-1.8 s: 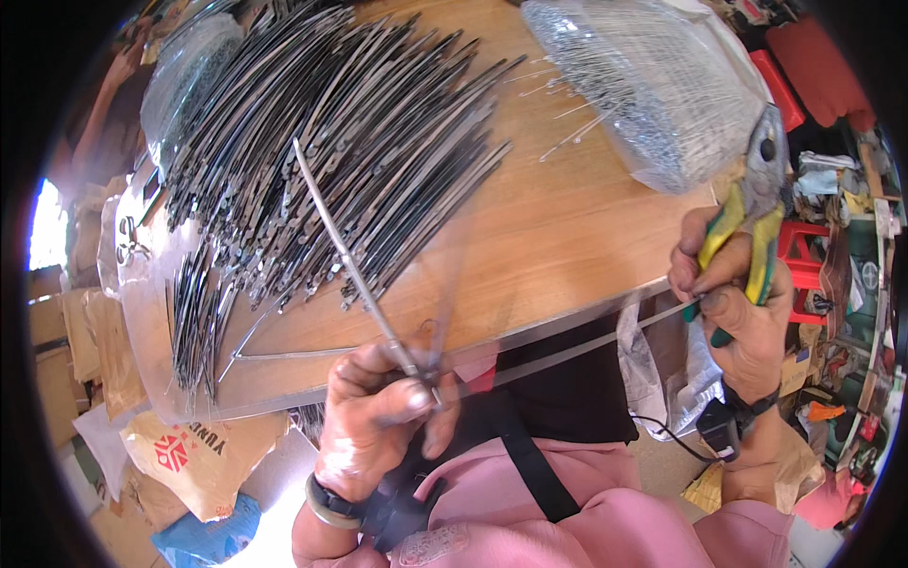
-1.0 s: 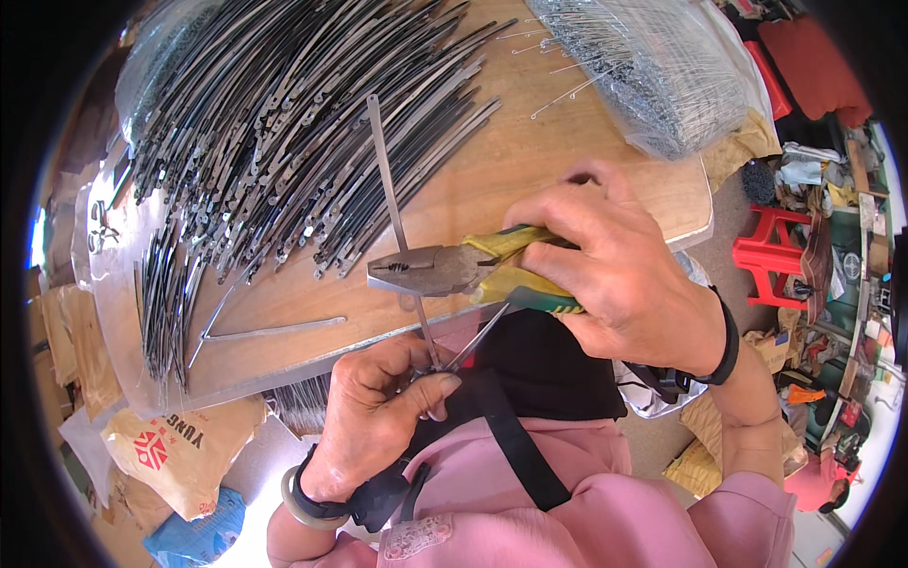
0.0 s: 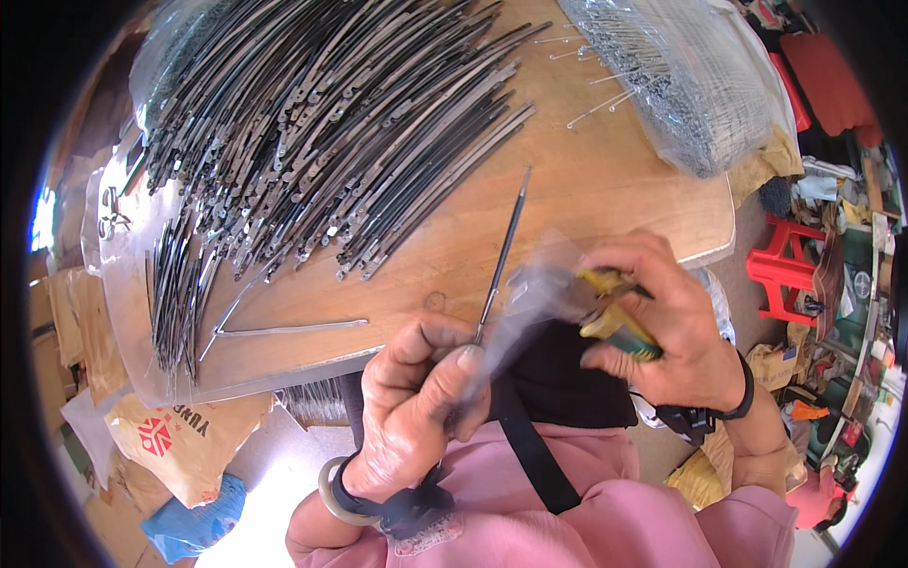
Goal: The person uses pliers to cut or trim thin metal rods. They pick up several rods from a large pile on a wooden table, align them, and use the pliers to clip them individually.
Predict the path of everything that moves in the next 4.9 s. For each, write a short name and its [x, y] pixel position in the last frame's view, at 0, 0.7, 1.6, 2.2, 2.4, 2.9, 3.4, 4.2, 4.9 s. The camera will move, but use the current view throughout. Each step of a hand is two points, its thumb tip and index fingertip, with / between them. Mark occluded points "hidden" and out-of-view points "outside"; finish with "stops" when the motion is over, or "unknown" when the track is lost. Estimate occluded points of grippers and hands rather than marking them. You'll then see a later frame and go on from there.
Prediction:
yellow and green pliers: [585, 298] [453, 346] hidden [760, 214] [742, 205] [757, 219] [505, 284] [491, 355] [508, 357]
hinged metal rod: [494, 291] [377, 289] [246, 293] stops
hinged metal rod: hidden hidden [415, 195] [422, 283] [370, 217] [381, 270] [453, 242] [483, 269] [451, 311]
thin silver wire: hidden hidden hidden [674, 297] [651, 306] [567, 338] [507, 346] [459, 418] hidden
left hand: [471, 350]/[483, 346] [388, 353]/[384, 348] [377, 265]/[373, 243] [367, 410]/[366, 376] [443, 405]/[452, 343] [465, 392]/[463, 379] [479, 395]/[475, 396] [483, 370]/[502, 360] [429, 360]/[438, 348]
right hand: [583, 362]/[606, 311] [525, 383]/[534, 347] unknown

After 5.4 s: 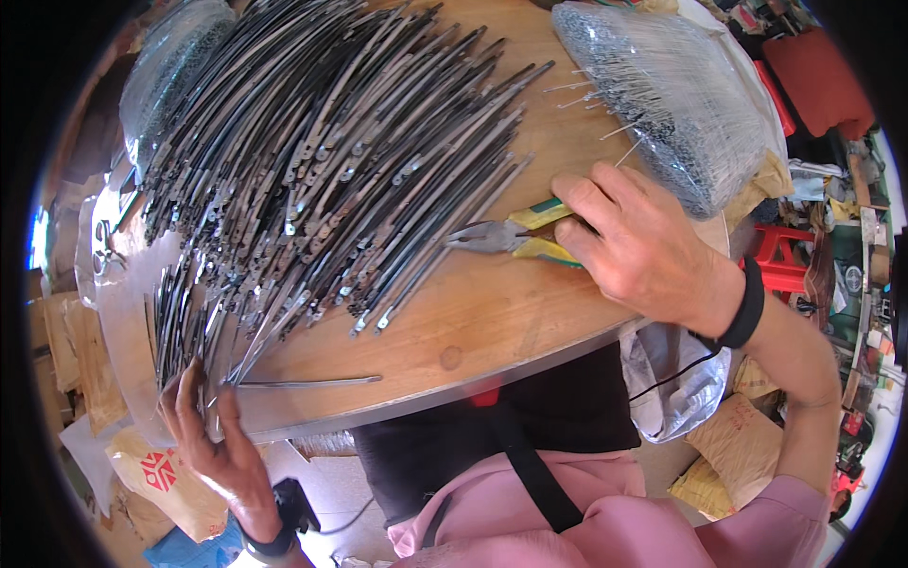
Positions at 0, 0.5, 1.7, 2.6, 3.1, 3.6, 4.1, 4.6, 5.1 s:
yellow and green pliers: [522, 236] [809, 158] [676, 297] [545, 346] [532, 388] [602, 356] [566, 369] [498, 416] [538, 285]
hinged metal rod: hidden [433, 239] [424, 315] [490, 293] [503, 320] [493, 353] [526, 408] [455, 413] [291, 364]
thin silver wire: [624, 156] [684, 202] [567, 386] [523, 396] [480, 467] hidden hidden hidden hidden
left hand: [217, 402]/[197, 379] [389, 331]/[383, 320] [501, 428]/[500, 415] [499, 433]/[495, 440] [489, 430]/[504, 392] [489, 408]/[499, 408] [464, 422]/[463, 414] [430, 442]/[428, 431] [261, 398]/[210, 353]
right hand: [589, 265]/[593, 243] [725, 236]/[720, 179] [619, 382]/[622, 360] [603, 369]/[597, 342] [603, 401]/[598, 380] [591, 404]/[603, 376] [577, 434]/[565, 387] [545, 452]/[536, 412] [529, 352]/[555, 319]

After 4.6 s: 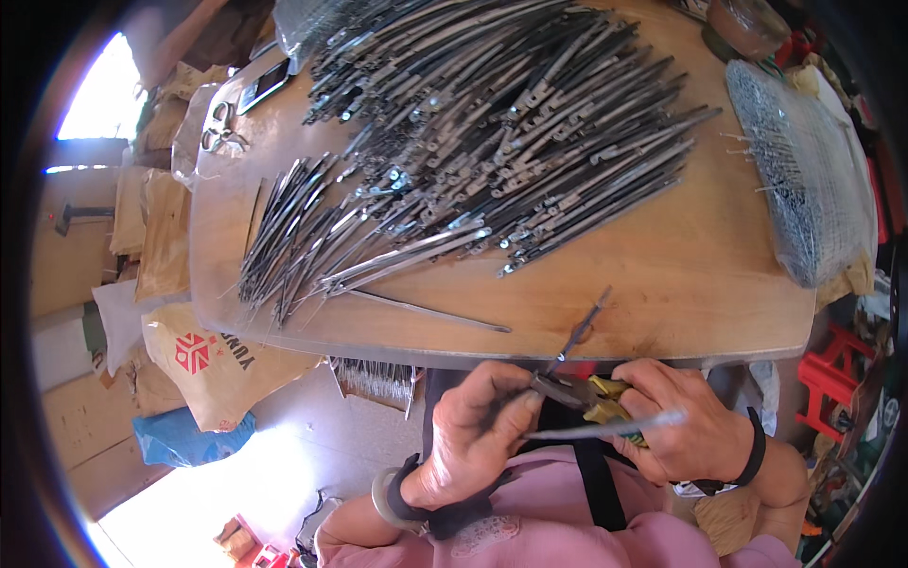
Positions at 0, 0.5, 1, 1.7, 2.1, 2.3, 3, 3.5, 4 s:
yellow and green pliers: [593, 402] [673, 291] [667, 296] [656, 307] [650, 306] [741, 294] hidden [839, 314] [821, 314]
hinged metal rod: [404, 256] [408, 251] [352, 287] [288, 209] hidden hidden hidden hidden hidden
hinged metal rod: [567, 383] [416, 290] [358, 304] [301, 218] hidden hidden hidden hidden hidden
hinged metal rod: [428, 311] [428, 311] [346, 298] [298, 227] hidden hidden hidden hidden hidden
hinged metal rod: hidden hidden hidden hidden hidden hidden [406, 286] [480, 248] [548, 265]
thin silver wire: hidden hidden hidden hidden hidden hidden [859, 284] [765, 314] [692, 383]
left hand: [534, 405]/[536, 393] [364, 315]/[333, 252] [311, 339]/[302, 310] [287, 264]/[280, 231] [366, 290]/[351, 243] [441, 265]/[441, 230] [366, 375]/[365, 373] [480, 443]/[485, 376] [587, 384]/[588, 371]
right hand: [619, 448]/[630, 407] [651, 346]/[674, 326] [642, 351]/[665, 330] [644, 357]/[658, 325] [645, 359]/[657, 322] [714, 340]/[724, 314] [854, 286]/[864, 279] [807, 340]/[807, 329] [796, 368]/[784, 352]

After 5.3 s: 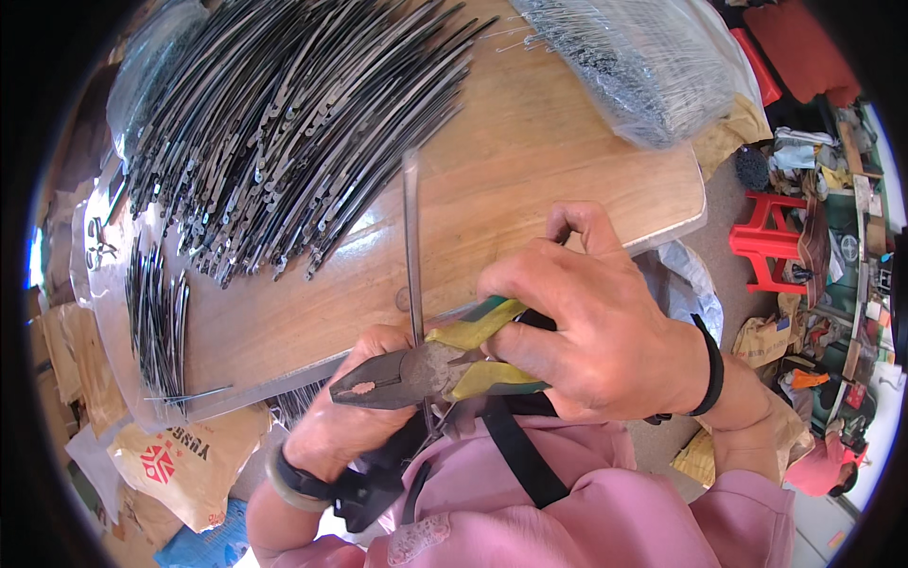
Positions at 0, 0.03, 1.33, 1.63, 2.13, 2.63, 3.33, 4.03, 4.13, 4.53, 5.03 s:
yellow and green pliers: [447, 362] [444, 359] [400, 318] [427, 337] outside [519, 4] [514, 2] [771, 106] [748, 144] [743, 203] [654, 200]
hinged metal rod: [414, 270] [438, 277] [236, 318] [254, 318] [246, 354] [252, 334] stops
hinged metal rod: hidden hidden hidden hidden hidden hidden [392, 208] [379, 262] [393, 278] [315, 364] [301, 296]
thin silver wire: hidden hidden hidden hidden hidden hidden hidden [699, 139] [631, 181] [574, 239] [471, 340]
left hand: [436, 380]/[451, 338] [441, 377]/[454, 337] [287, 292]/[304, 274] [317, 291]/[328, 278] [187, 373]/[175, 359] [352, 276]/[340, 245] [323, 270]/[321, 250] [338, 333]/[339, 306] [355, 355]/[355, 301] [344, 400]/[302, 284] [426, 383]/[414, 345]
right hand: [530, 357]/[519, 337] [528, 353]/[518, 332] [419, 368]/[415, 320] [456, 384]/[444, 343] [604, 41]/[601, 10] [601, 39]/[601, 12] [592, 58]/[591, 40] [722, 140]/[717, 130] [696, 173]/[694, 168] [767, 218]/[742, 187] [601, 285]/[589, 267]

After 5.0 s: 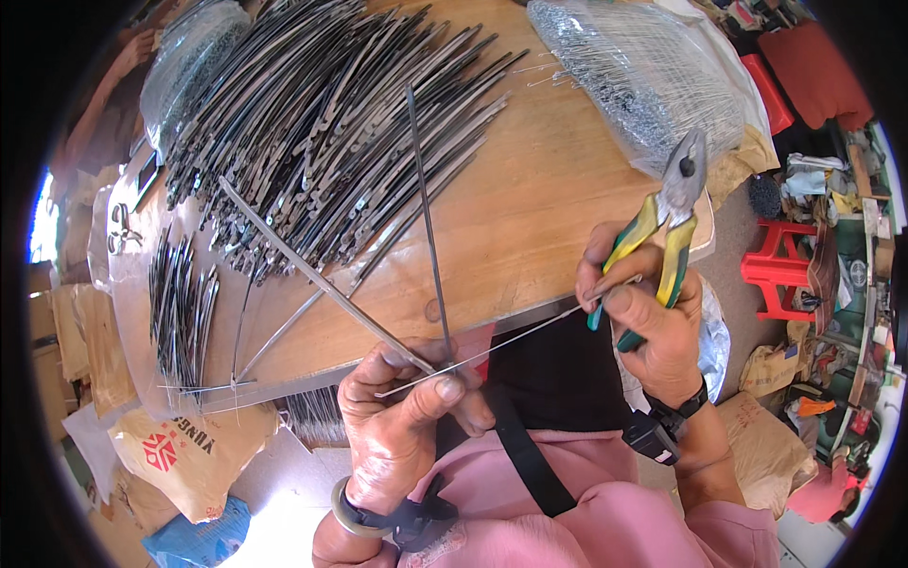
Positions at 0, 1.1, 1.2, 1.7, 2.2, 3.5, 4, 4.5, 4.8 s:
yellow and green pliers: [664, 227] [683, 217] [652, 245] [473, 307] [463, 357] [440, 388] [474, 271] [469, 260] [474, 276]
hinged metal rod: [277, 337] [277, 337] [277, 337] [277, 337] [277, 337] [277, 337] [264, 343] [164, 316] hidden
hinged metal rod: [340, 298] [364, 307] [369, 310] [402, 282] [474, 296] [406, 389] [303, 344] [175, 303] [179, 310]
thin silver wire: [497, 348] [531, 327] [528, 347] [476, 366] [445, 448] hidden hidden hidden hidden
left hand: [453, 385]/[442, 351] [441, 391]/[440, 383] [447, 400]/[446, 390] [452, 408]/[457, 385] [466, 398]/[474, 375] [360, 401]/[365, 398] [264, 386]/[236, 346] [174, 370]/[164, 349] [180, 387]/[167, 359]
right hand: [615, 303]/[605, 286] [615, 301]/[625, 277] [606, 316]/[614, 287] [546, 339]/[526, 306] [545, 365]/[522, 343] [488, 424]/[475, 385] [477, 316]/[483, 287] [474, 313]/[472, 285] [479, 320]/[468, 290]

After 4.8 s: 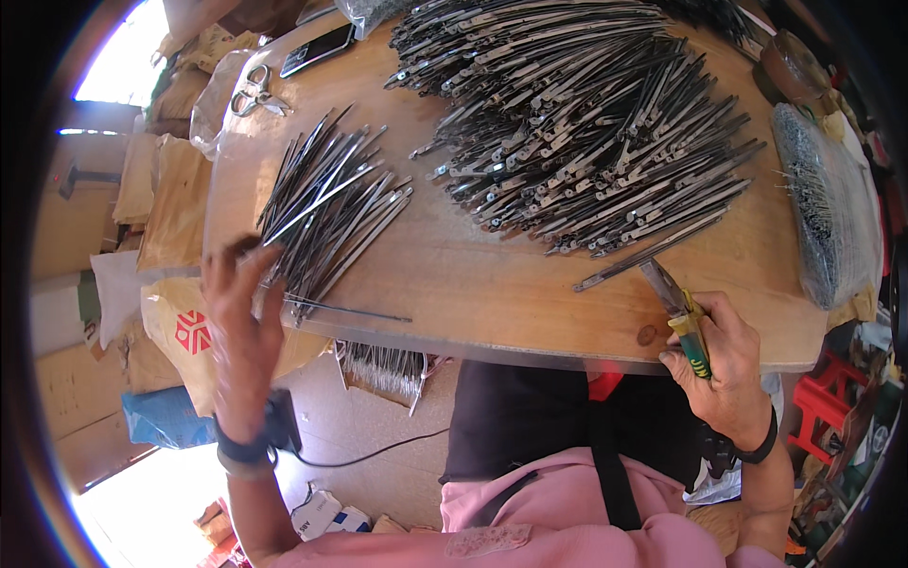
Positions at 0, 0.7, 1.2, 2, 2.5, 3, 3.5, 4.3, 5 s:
yellow and green pliers: [681, 318] [872, 277] [763, 167] [872, 365] [806, 331] [805, 329] [831, 344] [662, 346] [851, 393]
hinged metal rod: [653, 250] [653, 250] [658, 249] [648, 319] [683, 275] [655, 299] [583, 305] [611, 307] [636, 355]
thin silver wire: hidden hidden hidden [842, 376] [727, 376] [741, 394] [712, 385] [642, 398] hidden
left hand: [278, 289]/[278, 252] [310, 254]/[280, 215] [582, 302]/[592, 275] [573, 400]/[565, 377] [719, 407]/[715, 352] [691, 395]/[692, 372] [622, 398]/[622, 390] [604, 428]/[613, 415] [647, 394]/[651, 399]
right hand: [667, 356]/[673, 328] [828, 312]/[825, 303] [790, 207]/[793, 195] [872, 374]/[875, 351] [763, 378]/[761, 361] [805, 376]/[793, 362] [777, 396]/[783, 371] [702, 389]/[702, 363] [790, 459]/[787, 446]

